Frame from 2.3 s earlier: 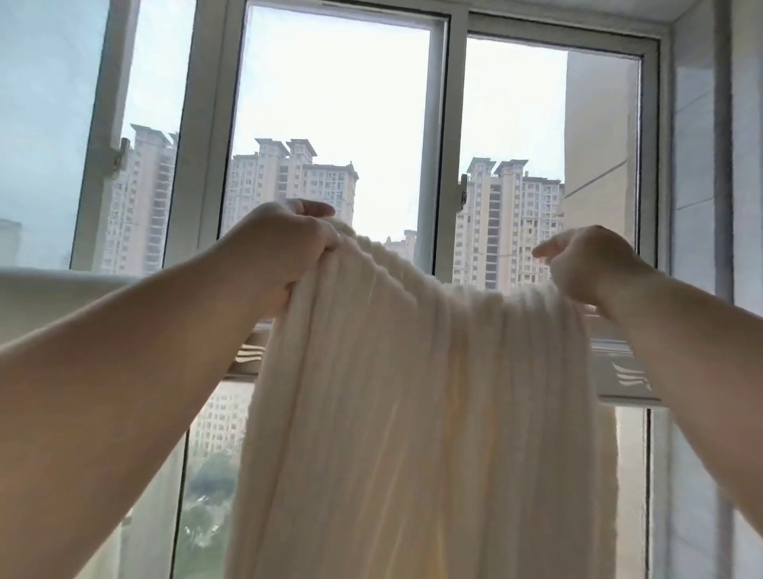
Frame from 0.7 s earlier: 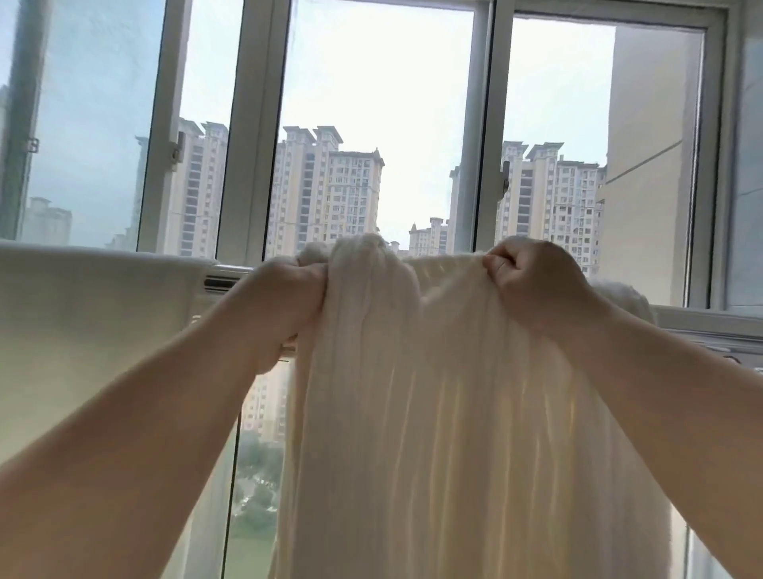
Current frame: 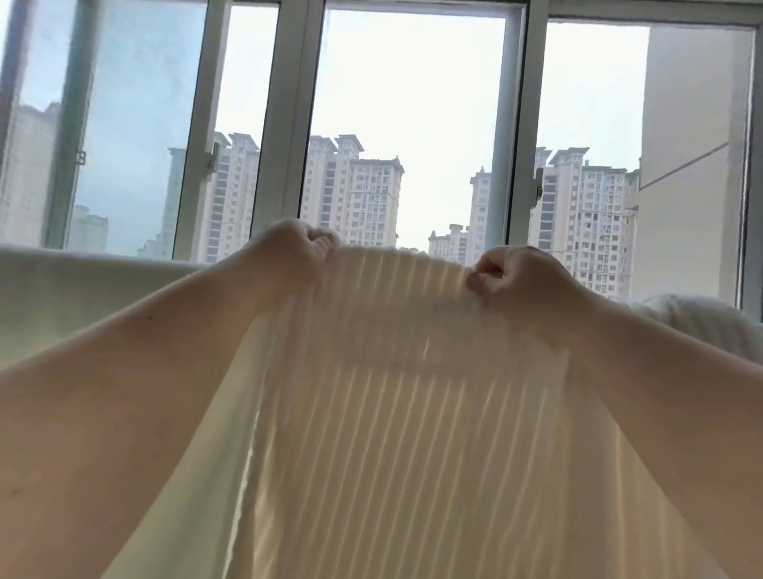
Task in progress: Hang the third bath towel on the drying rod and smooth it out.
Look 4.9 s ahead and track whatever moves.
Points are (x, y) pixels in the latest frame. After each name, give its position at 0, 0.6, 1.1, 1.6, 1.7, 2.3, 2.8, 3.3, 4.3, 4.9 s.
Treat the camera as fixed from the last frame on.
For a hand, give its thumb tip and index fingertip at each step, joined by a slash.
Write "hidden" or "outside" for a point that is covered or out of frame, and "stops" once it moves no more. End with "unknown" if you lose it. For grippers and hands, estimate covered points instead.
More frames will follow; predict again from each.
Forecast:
cream ribbed bath towel: (465, 418) (459, 400) (481, 430) (474, 454) (470, 444) (537, 443) (661, 458) (608, 453) (655, 455) (644, 447)
left hand: (333, 226)/(334, 239) (306, 217)/(311, 239) (302, 257)/(309, 253) (540, 291)/(518, 266) (543, 296)/(508, 273) (598, 290)/(545, 266) (742, 257)/(744, 273) (609, 291)/(548, 307) (717, 308)/(667, 320) (620, 291)/(606, 305)
right hand: (465, 268)/(470, 279) (522, 241)/(518, 251) (484, 290)/(469, 272) (620, 316)/(641, 288) (592, 330)/(603, 298) (750, 301)/(727, 293) outside/(753, 263) outside outside outside

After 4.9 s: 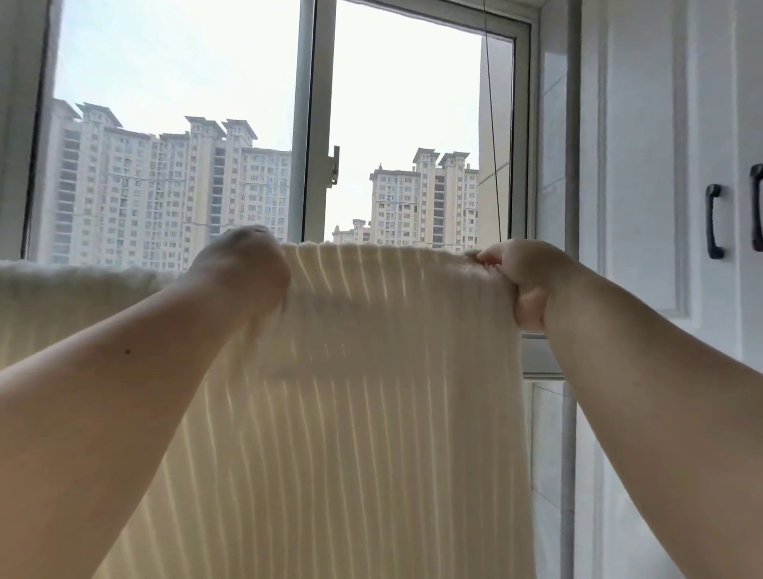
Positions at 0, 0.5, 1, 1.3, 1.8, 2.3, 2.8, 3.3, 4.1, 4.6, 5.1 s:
cream ribbed bath towel: (274, 418) (276, 428) (313, 439) (323, 440) (305, 434) (271, 435) (287, 429) (284, 432) (291, 420) (279, 430) (207, 440)
left hand: (266, 251)/(262, 268) (267, 272)/(261, 249) (424, 289)/(406, 290) (415, 284)/(396, 284) (393, 285)/(375, 298) (350, 285)/(349, 302) (342, 280)/(338, 293) (300, 261)/(299, 269) (334, 269)/(329, 273) (344, 245)/(333, 251) (160, 241)/(173, 229)
right hand: (479, 265)/(455, 262) (503, 281)/(502, 280) (496, 317)/(503, 340) (491, 330)/(501, 345) (476, 260)/(422, 280) (469, 253)/(419, 265) (489, 238)/(484, 241) (463, 255)/(456, 257) (513, 262)/(497, 271) (342, 293)/(360, 265) (360, 258)/(388, 282)

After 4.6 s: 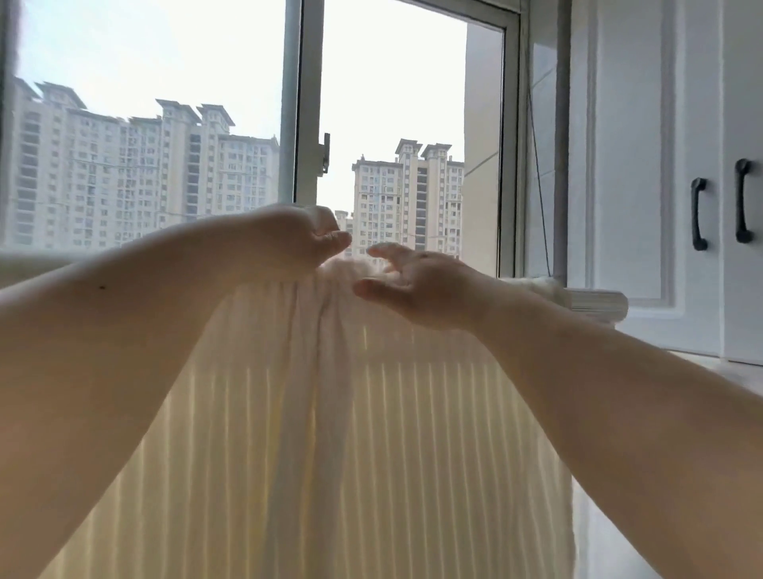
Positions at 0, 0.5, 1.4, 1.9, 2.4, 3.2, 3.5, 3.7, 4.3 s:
cream ribbed bath towel: (286, 424) (173, 438) outside outside outside outside hidden hidden hidden
left hand: (350, 234)/(336, 240) (155, 227)/(166, 215) (15, 219)/(51, 213) outside outside outside outside outside outside
right hand: (351, 283)/(363, 254) (364, 247)/(389, 272) (100, 220)/(143, 245) outside outside outside outside outside outside

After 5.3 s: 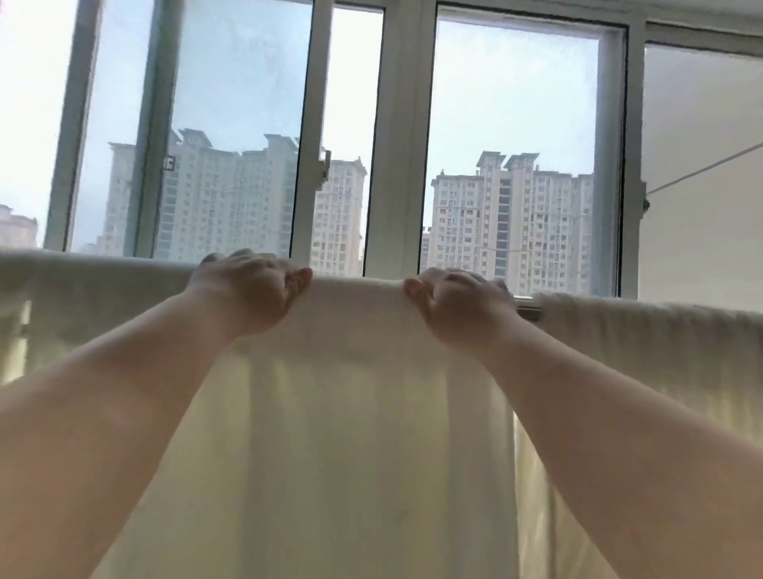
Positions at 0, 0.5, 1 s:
smooth pale greenish-white bath towel: (310, 424) (196, 407) (173, 428)
left hand: (308, 265)/(297, 270) (171, 245)/(166, 260) (284, 246)/(290, 236)
right hand: (408, 275)/(416, 283) (270, 257)/(305, 276) (337, 237)/(344, 242)

